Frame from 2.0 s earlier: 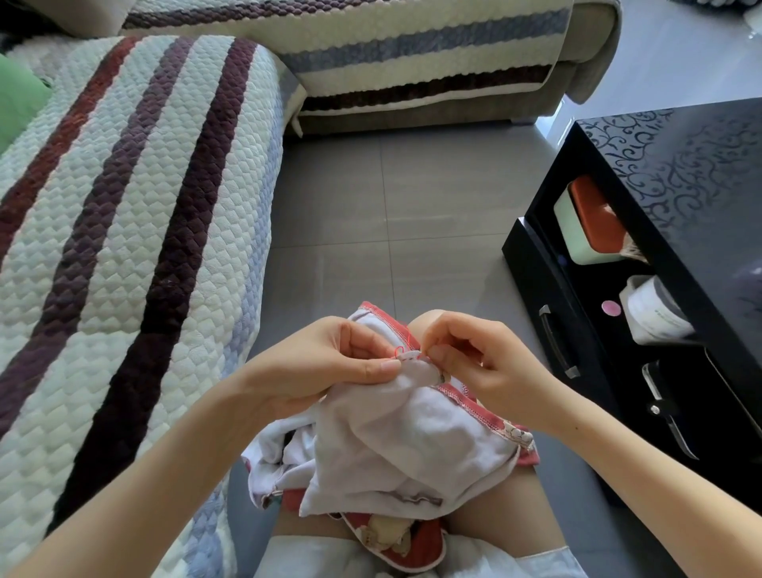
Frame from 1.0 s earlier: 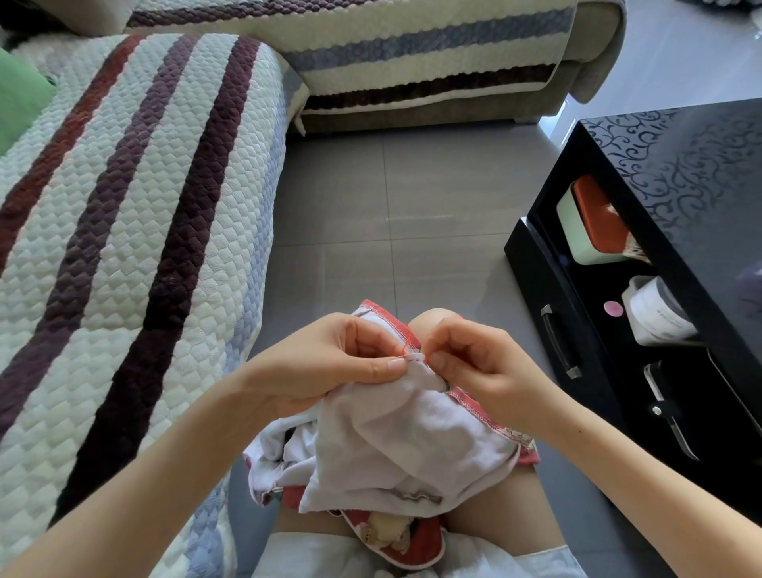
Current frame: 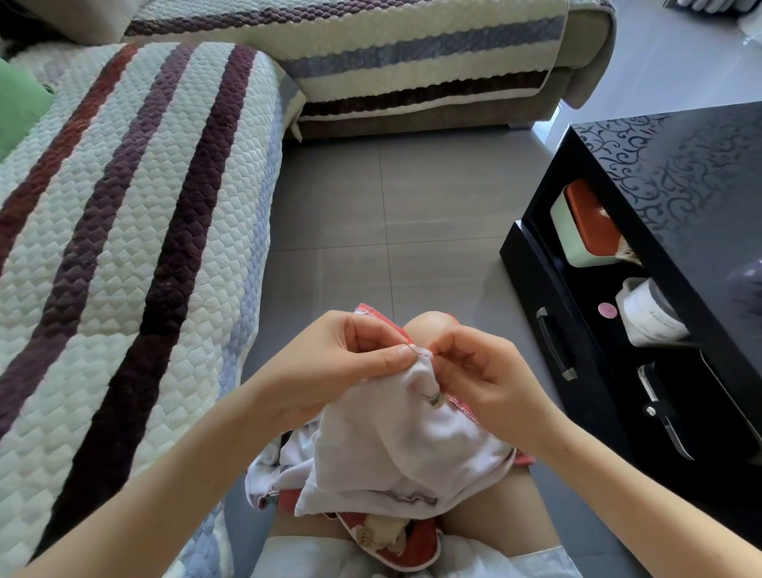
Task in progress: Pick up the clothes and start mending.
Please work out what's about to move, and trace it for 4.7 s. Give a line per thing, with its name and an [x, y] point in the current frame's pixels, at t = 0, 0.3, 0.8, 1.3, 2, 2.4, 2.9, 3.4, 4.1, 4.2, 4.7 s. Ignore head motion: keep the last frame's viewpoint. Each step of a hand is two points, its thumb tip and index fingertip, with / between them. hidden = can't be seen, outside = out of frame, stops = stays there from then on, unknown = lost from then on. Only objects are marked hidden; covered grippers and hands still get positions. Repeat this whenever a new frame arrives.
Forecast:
white garment with red trim: [393, 441] [394, 445] [393, 455] [384, 456] [384, 456] [403, 453] [422, 439] [401, 439] [391, 444] [387, 445] [381, 449]
sewing needle with red thread: [426, 350] [413, 334] [439, 314] [564, 133] [535, 95] [595, 141] [598, 170] [509, 259] [453, 289] [476, 242] [536, 194]
left hand: [425, 355]/[425, 362] [415, 349]/[420, 350] [420, 332]/[418, 339] [433, 146]/[416, 163] [459, 85]/[453, 93] [479, 340]/[452, 337] [477, 320]/[472, 334] [392, 365]/[390, 374] [418, 370]/[404, 376] [413, 374]/[408, 375] [416, 386]/[403, 386]
right hand: [422, 357]/[419, 365] [436, 337]/[417, 324] [461, 282]/[455, 295] [559, 124]/[540, 120] [553, 119]/[509, 71] [612, 89]/[584, 127] [629, 118]/[615, 134] [512, 263]/[507, 265] [452, 276]/[449, 289] [482, 223]/[477, 238] [560, 123]/[549, 139]

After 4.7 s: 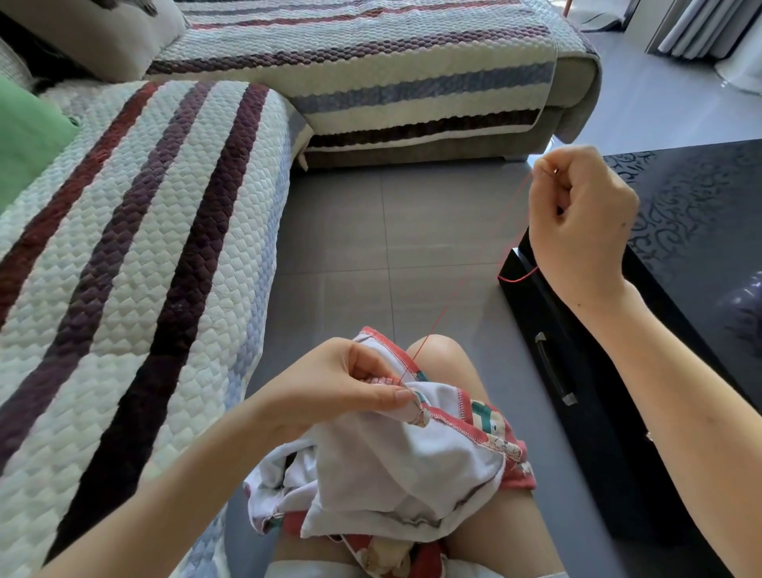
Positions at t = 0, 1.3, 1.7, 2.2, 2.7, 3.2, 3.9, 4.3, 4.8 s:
white garment with red trim: [391, 462] [398, 454] [398, 456] [403, 459] [400, 465] [406, 456] [391, 443] [391, 443] [410, 450]
sewing needle with red thread: [530, 226] [428, 379] [428, 382] [427, 360] [427, 346] [530, 258] [450, 209] [525, 210] [632, 200]
left hand: [422, 404]/[409, 404] [417, 381]/[418, 395] [423, 384]/[421, 402] [429, 362]/[427, 361] [432, 352]/[433, 358] [410, 325]/[406, 328] [451, 168]/[479, 165] [433, 257]/[412, 277] [442, 358]/[429, 364]
right hand: [549, 166]/[540, 179] [436, 376]/[431, 384] [427, 375]/[422, 385] [431, 364]/[420, 359] [439, 334]/[436, 349] [533, 265]/[528, 285] [438, 260]/[433, 267] [532, 205]/[506, 232] [626, 197]/[618, 199]

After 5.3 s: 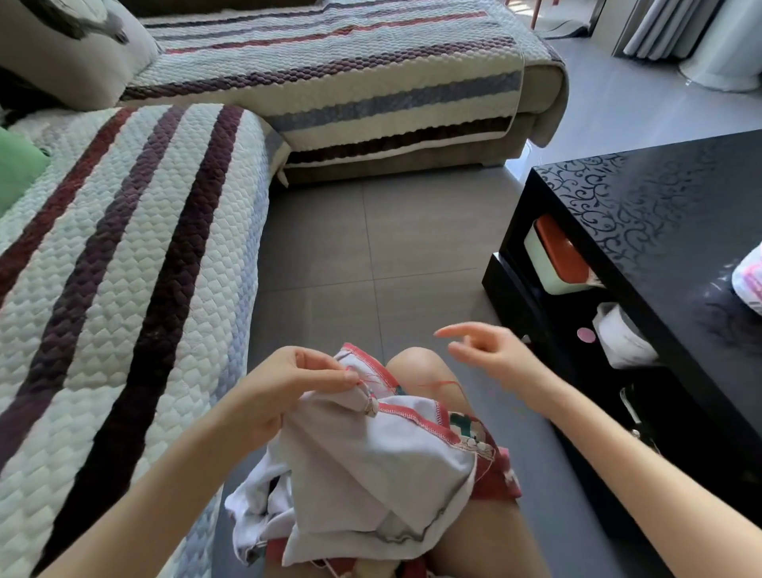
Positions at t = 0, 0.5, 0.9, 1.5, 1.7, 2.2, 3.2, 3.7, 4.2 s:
white garment with red trim: [375, 471] [368, 477] [364, 477] [359, 480] [358, 477] [360, 472] [359, 474] [360, 475] [362, 480]
sewing needle with red thread: [455, 348] [443, 317] [436, 274] [388, 362] [400, 353] [400, 388] [393, 390] [402, 385] [406, 391]
left hand: [364, 392]/[360, 393] [367, 390]/[372, 398] [382, 404]/[384, 405] [402, 412]/[398, 407] [394, 406]/[397, 404] [389, 404]/[393, 405] [389, 401]/[401, 415] [396, 394]/[405, 408] [397, 401]/[406, 417]
right hand: [445, 345]/[435, 337] [440, 312]/[439, 320] [444, 275]/[441, 274] [383, 364]/[389, 370] [390, 362]/[381, 349] [401, 384]/[394, 395] [398, 386]/[391, 400] [407, 393]/[404, 399] [410, 399]/[412, 404]

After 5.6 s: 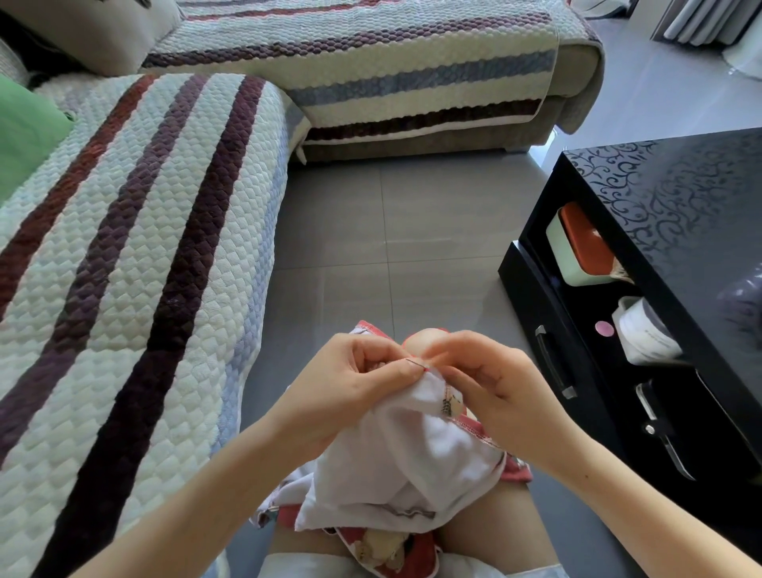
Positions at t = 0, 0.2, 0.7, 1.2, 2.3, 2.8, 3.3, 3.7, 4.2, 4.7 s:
white garment with red trim: [393, 455] [390, 458] [391, 468] [378, 452] [404, 448] [417, 450] [390, 452] [386, 458] [382, 455] [389, 453]
sewing needle with red thread: [424, 361] [418, 349] [421, 341] [551, 207] [595, 163] [593, 168] [575, 300] [407, 383] [495, 244] [430, 317]
left hand: [424, 367]/[431, 382] [417, 356]/[423, 361] [423, 342]/[427, 346] [411, 243]/[407, 247] [483, 347]/[471, 353] [493, 350]/[489, 348] [394, 399]/[376, 410] [408, 392]/[401, 403] [417, 402]/[406, 415] [426, 344]/[442, 361]
right hand: [437, 364]/[418, 356] [432, 358]/[415, 346] [428, 331]/[422, 342] [554, 186]/[553, 201] [583, 169]/[551, 191] [594, 140]/[563, 159] [591, 268]/[579, 262] [404, 384]/[408, 380] [488, 217]/[483, 233] [427, 310]/[423, 314]

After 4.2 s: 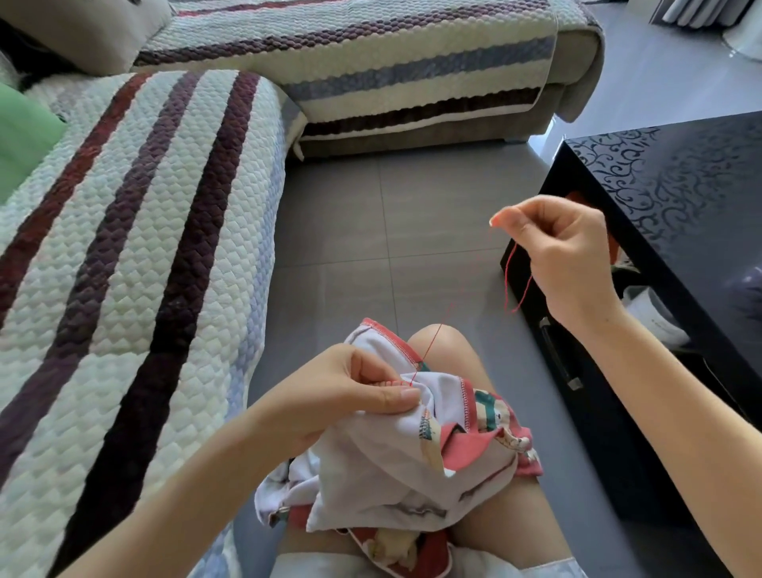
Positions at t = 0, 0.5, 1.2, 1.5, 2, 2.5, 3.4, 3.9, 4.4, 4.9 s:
white garment with red trim: [393, 455] [400, 452] [509, 459] [498, 431] [498, 431] [498, 431] [498, 431] [498, 431] [506, 442] [517, 443]
sewing needle with red thread: [502, 238] [438, 314] [594, 354] [607, 299] outside [675, 315] [539, 271] [569, 284] [677, 324] [664, 391]
left hand: [430, 402]/[417, 415] [436, 342]/[452, 359] [586, 304]/[596, 336] [607, 252]/[591, 262] [702, 193]/[721, 257] [504, 259]/[503, 271] [551, 230]/[543, 262] [529, 275]/[520, 304] [591, 360]/[567, 377] [571, 365]/[564, 360]
right hand: [495, 211]/[490, 227] [435, 308]/[431, 311] [630, 398]/[650, 413] [697, 320]/[693, 279] outside [676, 318]/[654, 311] [537, 282]/[532, 282] [612, 264]/[584, 278] [711, 275]/[646, 275] [699, 342]/[658, 354]

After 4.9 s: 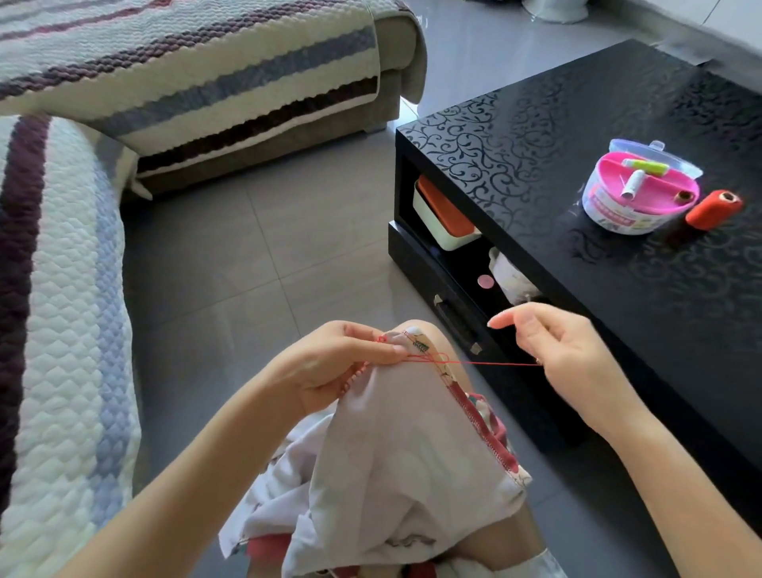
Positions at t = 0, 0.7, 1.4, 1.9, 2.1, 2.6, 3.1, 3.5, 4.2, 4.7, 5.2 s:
white garment with red trim: [387, 465] [382, 469] [393, 443] [383, 461] [383, 461] [383, 461] [373, 478] [372, 475] [382, 459] stops
sewing needle with red thread: [500, 364] [462, 355] [492, 335] [427, 378] [428, 393] [420, 376] [392, 389] [416, 375] [429, 375] [417, 372] [410, 378]
left hand: [412, 371]/[410, 365] [396, 327]/[405, 359] [394, 313]/[399, 346] [365, 287]/[364, 309] [349, 288]/[342, 306] [385, 297]/[408, 305] [358, 356]/[378, 349] [361, 363]/[360, 355] [378, 367]/[365, 367] [403, 335]/[389, 358] [396, 309]/[386, 355]
right hand: [514, 309]/[489, 329] [479, 355]/[477, 370] [564, 333]/[584, 345] [482, 444]/[512, 442] [483, 453]/[519, 451] [382, 380]/[388, 364] [405, 390]/[425, 417] [443, 375]/[467, 390] [471, 380]/[492, 390] [449, 369]/[449, 352] [409, 380]/[410, 387]

